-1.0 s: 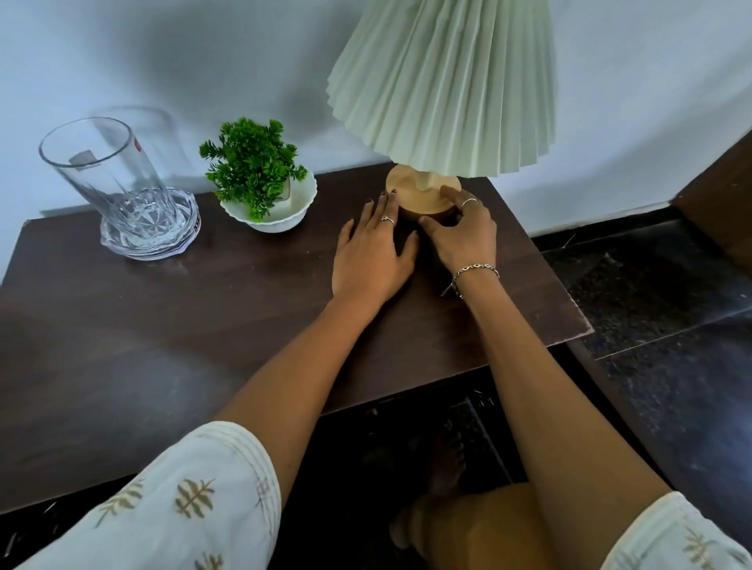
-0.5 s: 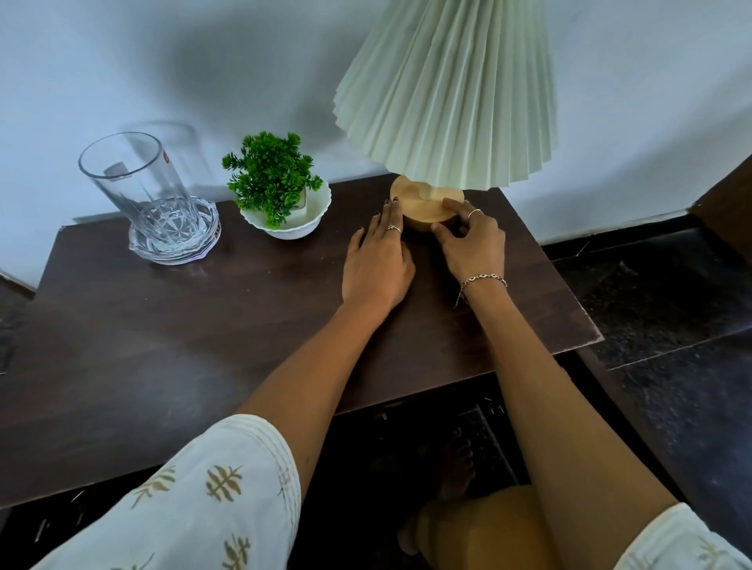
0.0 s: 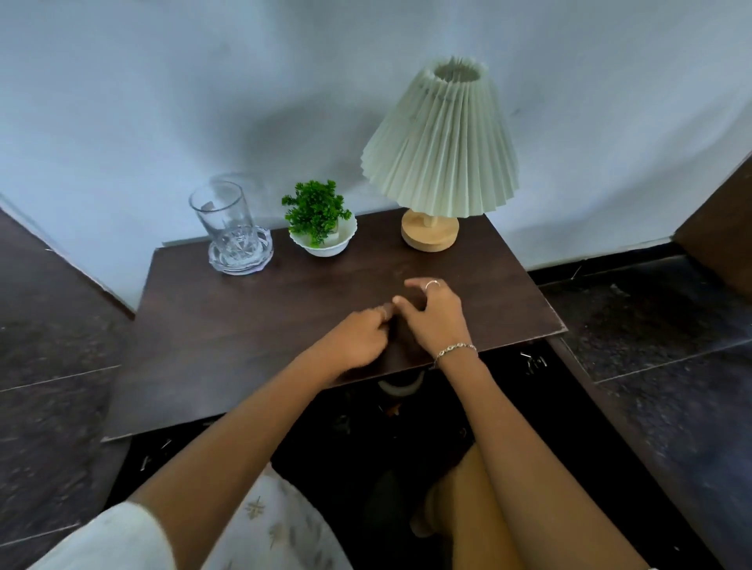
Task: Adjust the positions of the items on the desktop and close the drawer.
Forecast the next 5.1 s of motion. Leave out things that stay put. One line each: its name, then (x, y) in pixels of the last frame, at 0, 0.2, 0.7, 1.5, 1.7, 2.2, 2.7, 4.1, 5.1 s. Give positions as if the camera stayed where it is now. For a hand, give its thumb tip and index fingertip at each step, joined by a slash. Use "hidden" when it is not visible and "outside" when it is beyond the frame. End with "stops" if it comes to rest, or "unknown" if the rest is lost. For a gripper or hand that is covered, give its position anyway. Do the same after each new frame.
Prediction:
dark brown cabinet door: (127, 470) (127, 470) (127, 470) (199, 543) (222, 524) (248, 479) (250, 441) (222, 433) (222, 433)
dark brown cabinet door: (611, 452) (611, 452) (611, 452) (611, 452) (611, 452) (611, 452) (611, 452) (601, 467) (475, 399)
left hand: (383, 324)/(398, 298) (290, 397)/(318, 364) outside/(94, 515) outside/(172, 537) outside/(195, 520) (268, 468)/(259, 435) (284, 414)/(281, 352) outside/(672, 511) (393, 422)/(395, 341)
right hand: (396, 300)/(404, 285) (367, 348)/(372, 335) (92, 552)/(120, 498) outside outside (325, 483)/(335, 461) (346, 426)/(362, 393) (698, 499)/(676, 513) (404, 472)/(401, 440)

